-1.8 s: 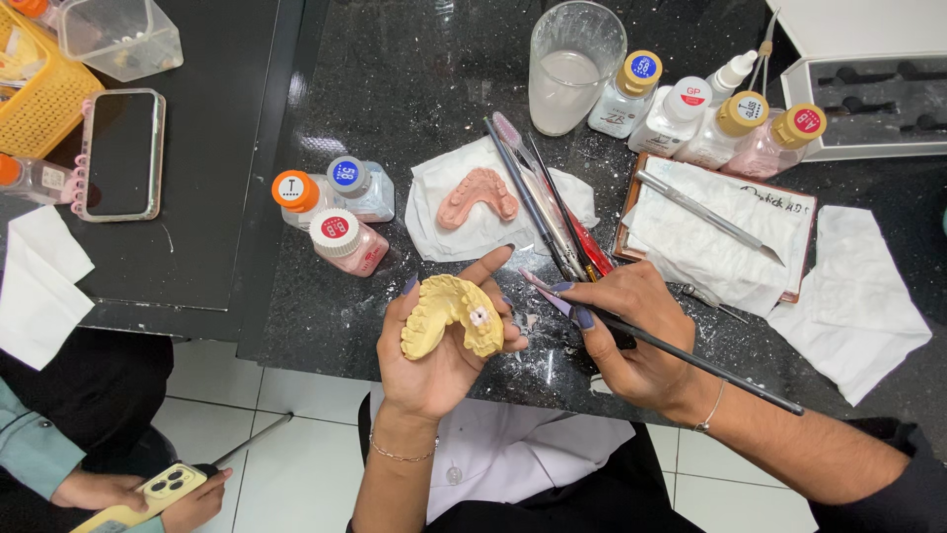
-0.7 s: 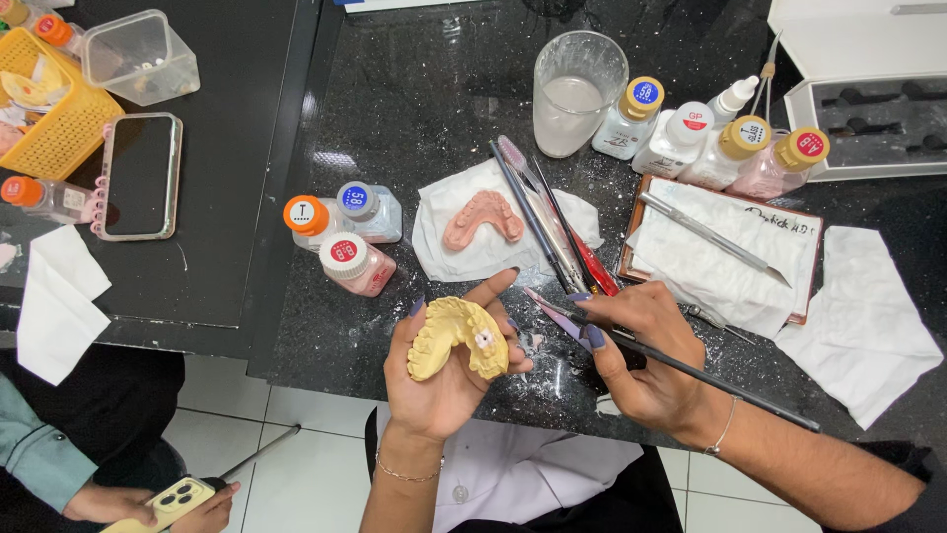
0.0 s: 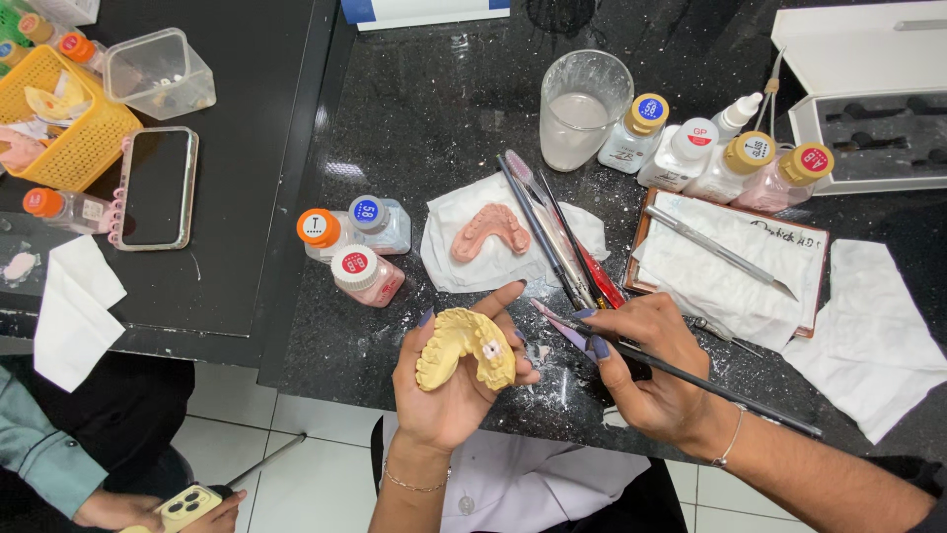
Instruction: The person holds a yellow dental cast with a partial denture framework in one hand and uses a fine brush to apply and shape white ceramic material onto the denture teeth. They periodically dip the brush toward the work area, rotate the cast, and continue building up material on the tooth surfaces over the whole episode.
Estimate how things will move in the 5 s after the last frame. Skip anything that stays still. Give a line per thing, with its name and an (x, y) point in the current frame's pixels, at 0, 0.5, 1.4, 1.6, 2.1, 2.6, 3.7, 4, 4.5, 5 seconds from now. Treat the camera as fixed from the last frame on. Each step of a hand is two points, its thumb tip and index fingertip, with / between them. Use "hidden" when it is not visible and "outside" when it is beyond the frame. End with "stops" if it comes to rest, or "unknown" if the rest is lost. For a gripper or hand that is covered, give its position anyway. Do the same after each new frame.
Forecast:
fine brush with long black handle: (673, 370) (670, 373) (673, 371) (675, 374) (675, 378) (672, 372) (634, 378) (639, 369) stops

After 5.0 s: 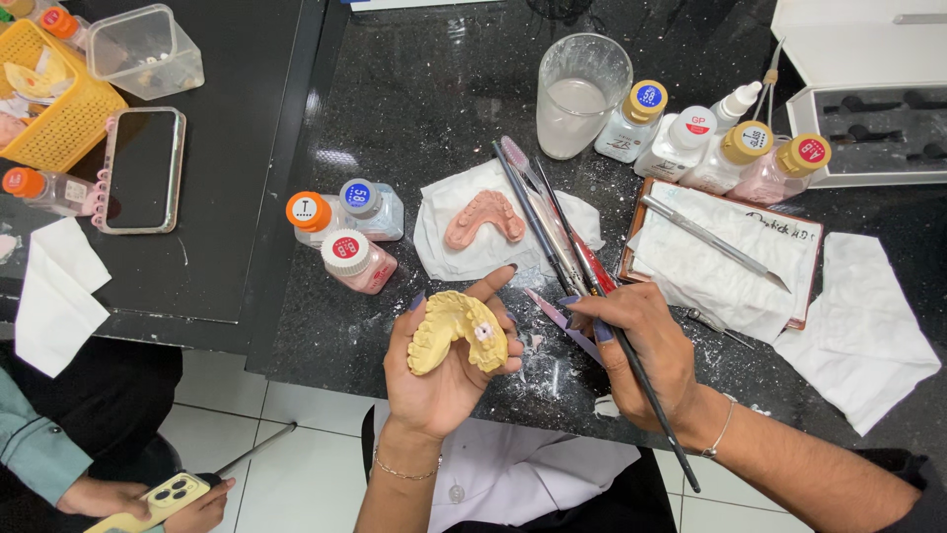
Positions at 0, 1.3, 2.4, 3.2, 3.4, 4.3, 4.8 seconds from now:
fine brush with long black handle: (633, 363) (667, 366) (636, 329) (633, 330) (636, 328) (602, 334) (620, 342)
right hand: (603, 326)/(585, 304) (608, 324)/(590, 301) (587, 311)/(583, 290) (595, 315)/(585, 298) (596, 314)/(587, 294) (571, 326)/(557, 306) (589, 330)/(577, 308)

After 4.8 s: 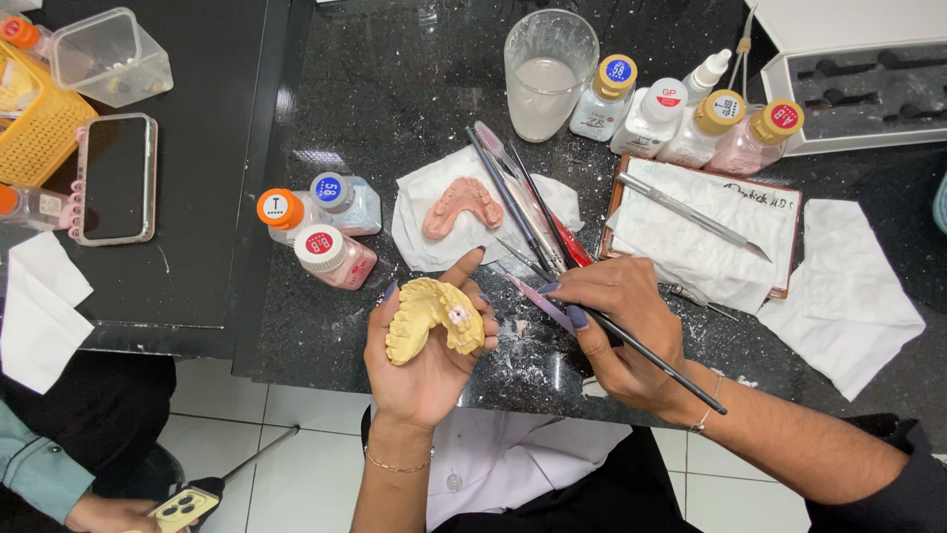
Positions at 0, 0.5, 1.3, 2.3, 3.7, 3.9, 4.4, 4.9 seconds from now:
fine brush with long black handle: (607, 323) (612, 321) (610, 324) (620, 314) (621, 327) (625, 323) (583, 305) (566, 301)
right hand: (576, 313)/(562, 291) (580, 314)/(565, 295) (576, 316)/(562, 297) (593, 300)/(577, 287) (586, 308)/(570, 297) (594, 307)/(581, 286) (567, 306)/(555, 287) (558, 308)/(539, 285)

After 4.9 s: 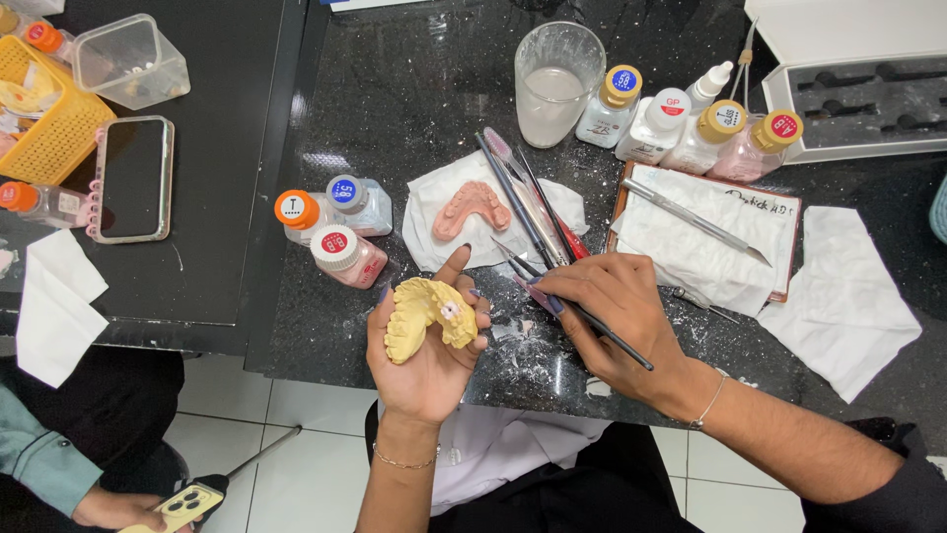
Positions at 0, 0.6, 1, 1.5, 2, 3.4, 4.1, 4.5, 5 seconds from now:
fine brush with long black handle: (570, 303) (576, 305) (624, 320) (611, 312) (570, 295) (553, 295) (558, 292) (563, 296) (564, 299)
left hand: (388, 291)/(465, 252) (388, 291)/(465, 252) (373, 295)/(447, 252) (369, 296)/(442, 253) (376, 292)/(447, 251) (367, 297)/(441, 255) (376, 294)/(448, 253) (377, 292)/(448, 251) (379, 288)/(448, 244)
right hand: (562, 310)/(544, 287) (565, 309)/(554, 286) (624, 328)/(616, 304) (613, 321)/(599, 299) (571, 306)/(562, 281) (559, 312)/(542, 287) (562, 310)/(543, 289) (572, 318)/(554, 293) (575, 319)/(554, 287)

